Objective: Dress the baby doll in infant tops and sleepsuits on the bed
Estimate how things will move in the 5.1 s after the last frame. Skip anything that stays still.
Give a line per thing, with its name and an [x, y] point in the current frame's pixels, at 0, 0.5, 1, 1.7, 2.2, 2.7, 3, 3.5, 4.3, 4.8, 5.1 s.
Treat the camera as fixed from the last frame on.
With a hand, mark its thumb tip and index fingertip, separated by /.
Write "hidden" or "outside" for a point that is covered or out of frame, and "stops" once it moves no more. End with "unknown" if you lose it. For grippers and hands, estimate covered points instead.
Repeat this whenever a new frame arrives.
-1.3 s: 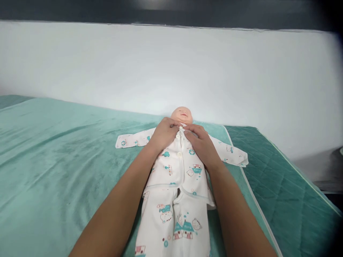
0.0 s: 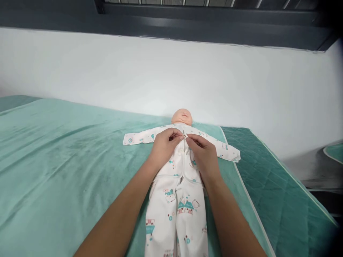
left hand: [184, 136]/[185, 138] [184, 137]/[183, 138] [184, 139]/[182, 137] [178, 142]/[180, 136] [178, 141]/[177, 137] [180, 139]/[176, 136] [179, 140]/[177, 135] [178, 141]/[176, 134] [182, 139]/[182, 140] [181, 136]/[180, 139] [178, 137]/[178, 140]
right hand: [189, 139]/[186, 136] [185, 142]/[184, 138] [185, 145]/[182, 140] [186, 142]/[184, 139] [186, 145]/[184, 139] [186, 144]/[185, 141] [187, 144]/[184, 141] [186, 144]/[182, 142] [187, 143]/[182, 140] stops

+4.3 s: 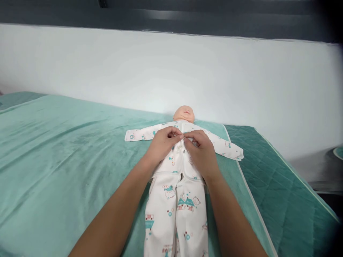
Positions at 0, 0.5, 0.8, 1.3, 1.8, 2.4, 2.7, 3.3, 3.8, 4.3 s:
left hand: [183, 135]/[183, 136] [182, 133]/[181, 136] [179, 133]/[179, 136] [182, 148]/[179, 149] [186, 148]/[183, 149] [185, 148]/[183, 149] [185, 146]/[183, 148] [184, 148]/[181, 149] [177, 151]/[182, 149] [182, 150]/[183, 146]
right hand: [188, 139]/[183, 137] [188, 140]/[183, 138] [190, 138]/[188, 139] [188, 153]/[190, 159] [191, 157]/[192, 160] [190, 143]/[191, 152] [187, 145]/[191, 155] [190, 139]/[186, 147] [188, 139]/[187, 147] [185, 148]/[185, 148]

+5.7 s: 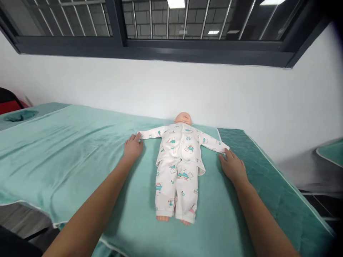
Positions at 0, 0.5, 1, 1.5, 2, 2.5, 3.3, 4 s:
left hand: [142, 140]/[140, 132] [135, 140]/[139, 131] stops
right hand: [220, 154]/[223, 148] [220, 154]/[225, 148] [200, 167]/[204, 153] [172, 221]/[170, 205] [174, 223]/[167, 217] [168, 225]/[161, 213] [191, 216]/[189, 205] [188, 233]/[181, 217]

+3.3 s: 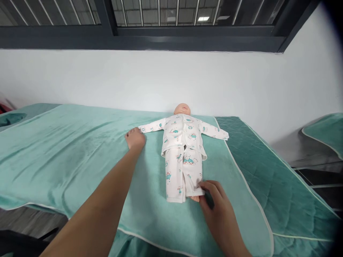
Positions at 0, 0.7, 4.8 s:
right hand: [201, 195]/[198, 186] [200, 208]/[193, 195] unknown

